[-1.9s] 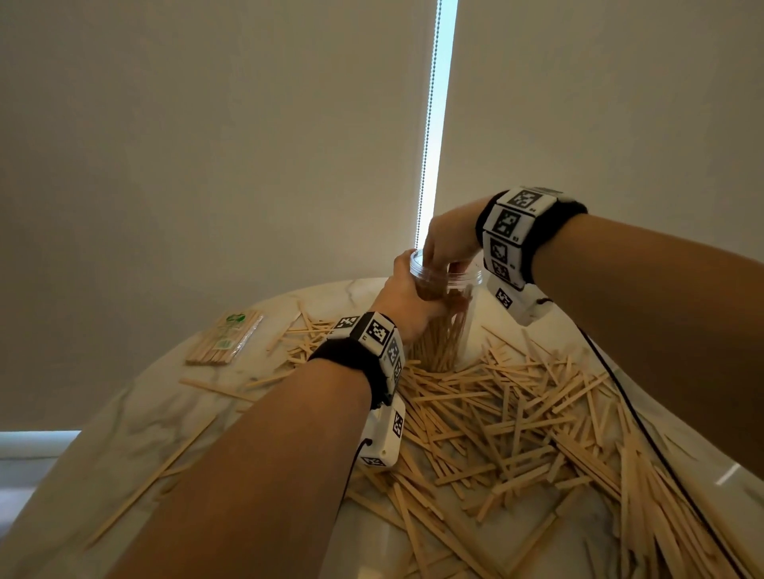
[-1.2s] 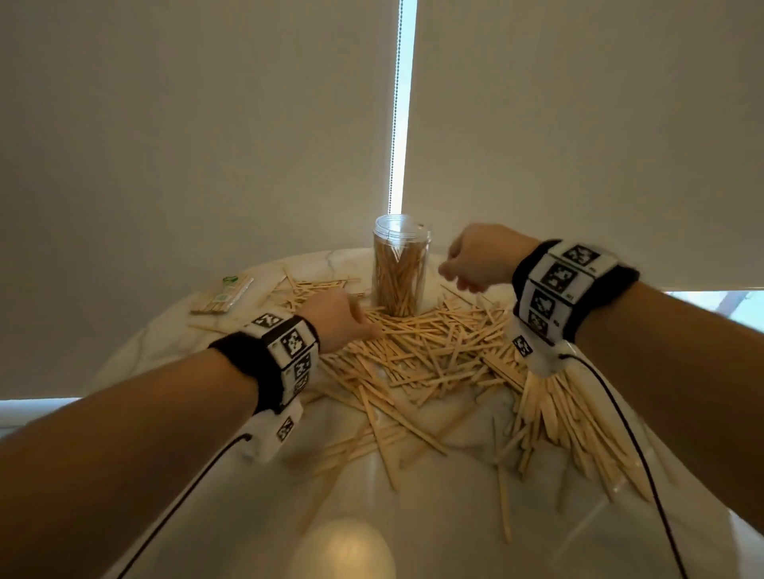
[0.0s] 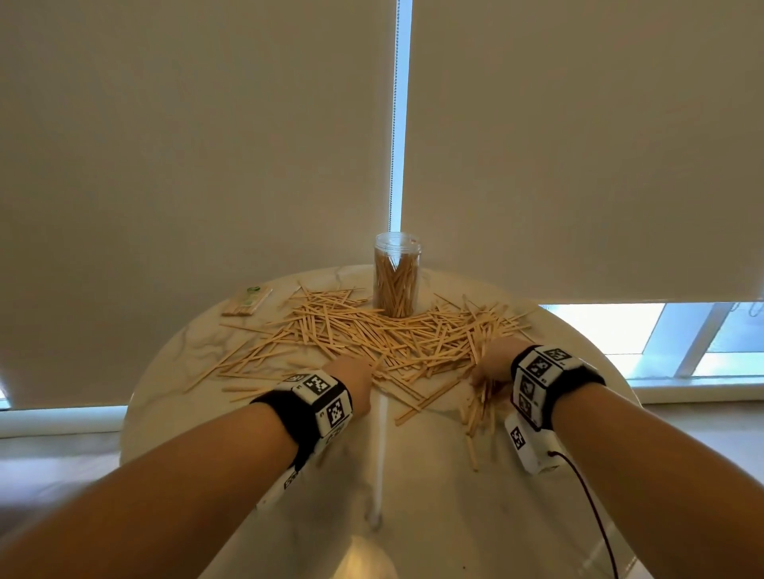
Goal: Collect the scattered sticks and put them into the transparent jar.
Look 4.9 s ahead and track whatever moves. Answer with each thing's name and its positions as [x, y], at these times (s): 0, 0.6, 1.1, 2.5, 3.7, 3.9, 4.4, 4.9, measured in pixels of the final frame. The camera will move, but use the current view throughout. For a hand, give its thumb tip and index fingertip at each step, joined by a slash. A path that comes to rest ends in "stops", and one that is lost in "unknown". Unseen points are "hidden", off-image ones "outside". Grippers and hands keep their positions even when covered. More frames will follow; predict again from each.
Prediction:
bundle of wooden sticks: [485, 392] [434, 356] [363, 333] [389, 345] [376, 317] [383, 324] [394, 322] [393, 289]
left hand: [360, 392]/[352, 386] [409, 306]/[390, 349] [366, 304]/[375, 331] [426, 320]/[411, 343] [328, 236]/[348, 249] [364, 277]/[390, 303] [390, 275]/[379, 301] [389, 249]/[383, 293]
right hand: [472, 378]/[485, 373] [421, 352]/[425, 364] [360, 362]/[363, 366] [371, 265]/[374, 305] [381, 335]/[397, 354] [379, 337]/[393, 351] [391, 334]/[405, 338] [384, 264]/[398, 283]

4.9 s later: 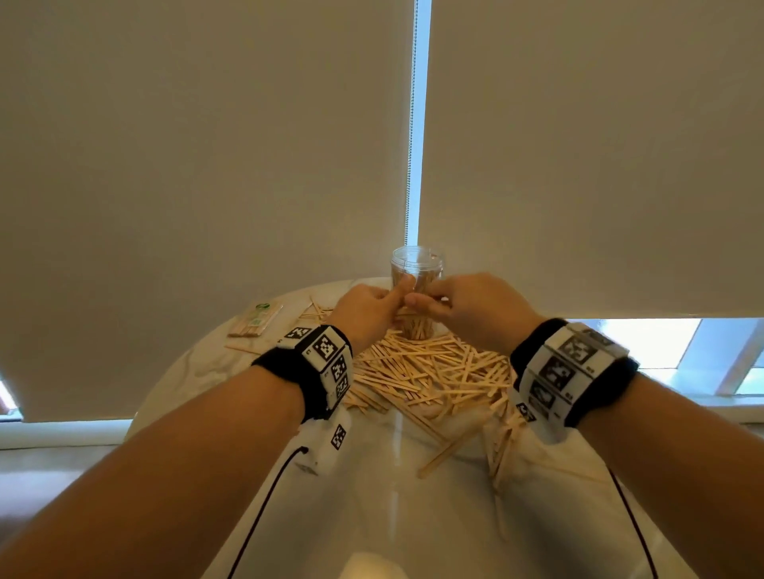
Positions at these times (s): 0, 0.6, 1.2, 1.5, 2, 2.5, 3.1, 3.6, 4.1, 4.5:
bundle of wooden sticks: [412, 310] [418, 281] [415, 294] [419, 297] hidden hidden hidden hidden hidden hidden
bundle of wooden sticks: hidden hidden hidden hidden hidden hidden [456, 410] [469, 410] [473, 422] [447, 373]
left hand: [410, 271]/[402, 321] [426, 279]/[400, 252] [428, 286]/[399, 255] [423, 287]/[397, 253] [427, 283]/[394, 251] [345, 374]/[326, 366] [333, 413]/[323, 399] [328, 409]/[324, 407] [333, 379]/[329, 386] [411, 337]/[385, 364]
right hand: [405, 291]/[419, 310] [410, 253]/[427, 244] [414, 267]/[412, 262] [415, 267]/[419, 262] [404, 256]/[414, 258] [442, 342]/[468, 356] [468, 384]/[486, 384] [478, 395]/[487, 389] [479, 398]/[480, 399] [434, 363]/[442, 372]

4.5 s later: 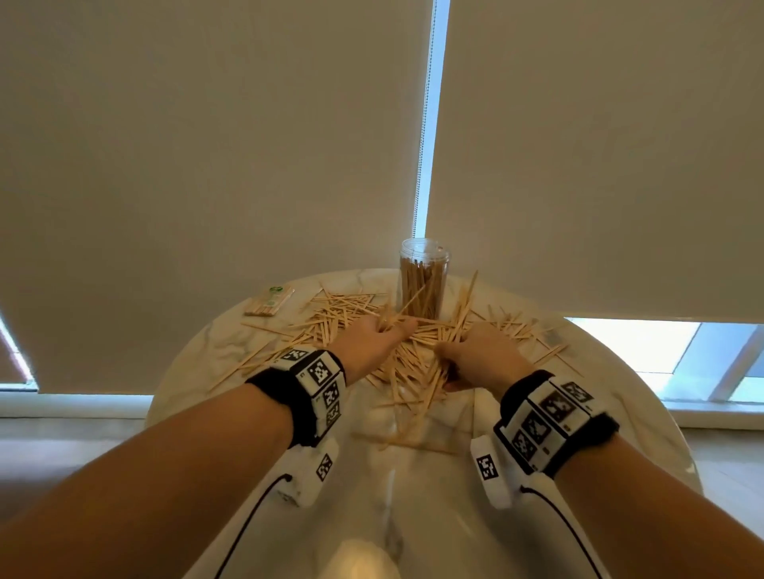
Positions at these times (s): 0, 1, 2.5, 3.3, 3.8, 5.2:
bundle of wooden sticks: [448, 352] [345, 296] [349, 320] [292, 267] [352, 295] [365, 312]
left hand: [417, 317]/[392, 340] [354, 284]/[363, 295] [341, 259]/[346, 286] [297, 239]/[308, 264] [367, 270]/[371, 302] [358, 276]/[368, 285]
right hand: [437, 342]/[443, 352] [383, 360]/[380, 365] [363, 386]/[372, 395] [413, 388]/[410, 394] [371, 342]/[375, 341] [368, 356]/[368, 348]

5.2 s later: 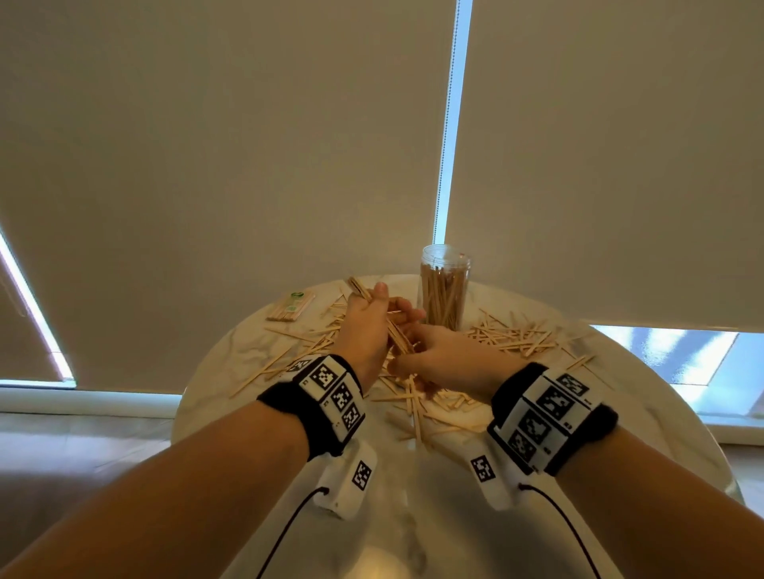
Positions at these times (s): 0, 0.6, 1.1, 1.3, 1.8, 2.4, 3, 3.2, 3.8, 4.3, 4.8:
bundle of wooden sticks: [387, 320] [409, 341] [420, 344] [419, 338] [419, 339] [468, 245] [448, 279] [447, 287] hidden hidden hidden
left hand: [380, 284]/[389, 292] [384, 294]/[401, 311] [425, 316]/[403, 335] [408, 306]/[391, 327] [397, 290]/[425, 328] [420, 259]/[407, 261] [458, 284]/[432, 258] [451, 286]/[428, 259] [411, 306]/[393, 303] [339, 415]/[328, 406] [331, 344]/[321, 362]
right hand: [390, 365]/[390, 357] [419, 361]/[432, 370] [419, 366]/[434, 361] [424, 346]/[435, 346] [432, 336]/[451, 345] [470, 227]/[493, 249] [446, 265]/[442, 261] [442, 265]/[443, 260] [431, 268]/[442, 276] [384, 404]/[424, 386] [414, 389]/[425, 385]

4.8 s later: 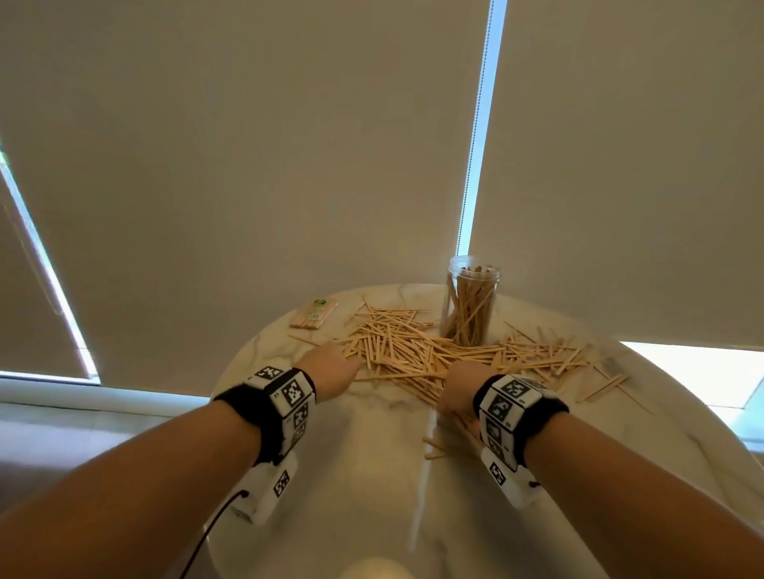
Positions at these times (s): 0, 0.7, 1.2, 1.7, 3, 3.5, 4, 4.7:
bundle of wooden sticks: [460, 418] [485, 384] [427, 361] [414, 355] [384, 327] [323, 310] [343, 352] [359, 348]
left hand: [358, 356]/[348, 373] [451, 327]/[436, 382] [425, 329]/[435, 356] [432, 331]/[435, 353] [382, 299]/[398, 315] [350, 328]/[333, 337] [337, 370]/[330, 374] [365, 355]/[367, 369]
right hand: [442, 405]/[453, 401] [478, 390]/[480, 404] [438, 398]/[434, 402] [458, 334]/[444, 339] [428, 414]/[423, 425] [417, 390]/[448, 398] [424, 395]/[438, 383] [467, 387]/[471, 397]

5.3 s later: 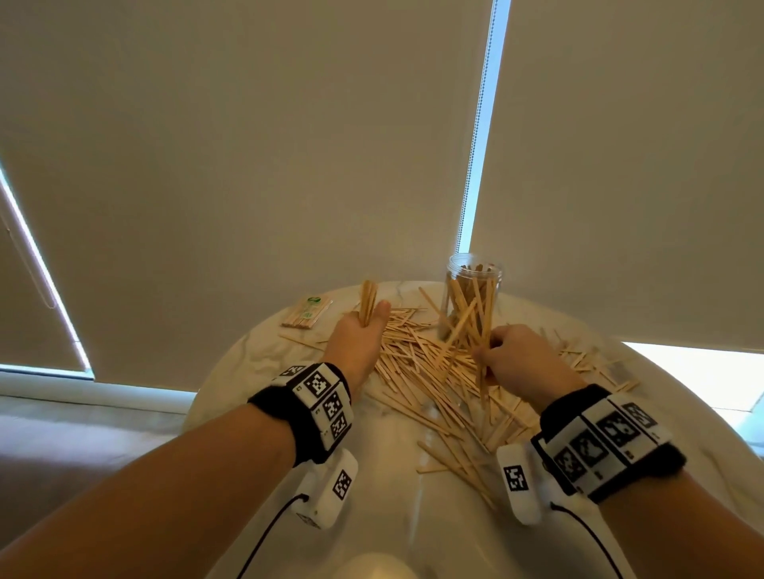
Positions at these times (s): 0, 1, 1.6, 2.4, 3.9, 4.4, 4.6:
bundle of wooden sticks: [366, 313] [398, 292] [417, 283] [431, 285] [465, 324] [468, 315] [465, 320]
left hand: [384, 297]/[381, 328] [409, 279]/[418, 298] [433, 267]/[431, 295] [440, 260]/[446, 279] [466, 285]/[454, 317] [443, 286]/[457, 309] [439, 288]/[454, 312]
right hand: [472, 347]/[468, 354] [414, 326]/[418, 328] [443, 305]/[441, 304] [475, 254]/[477, 245] [469, 329]/[473, 330] [474, 312]/[491, 314] [451, 334]/[478, 327]

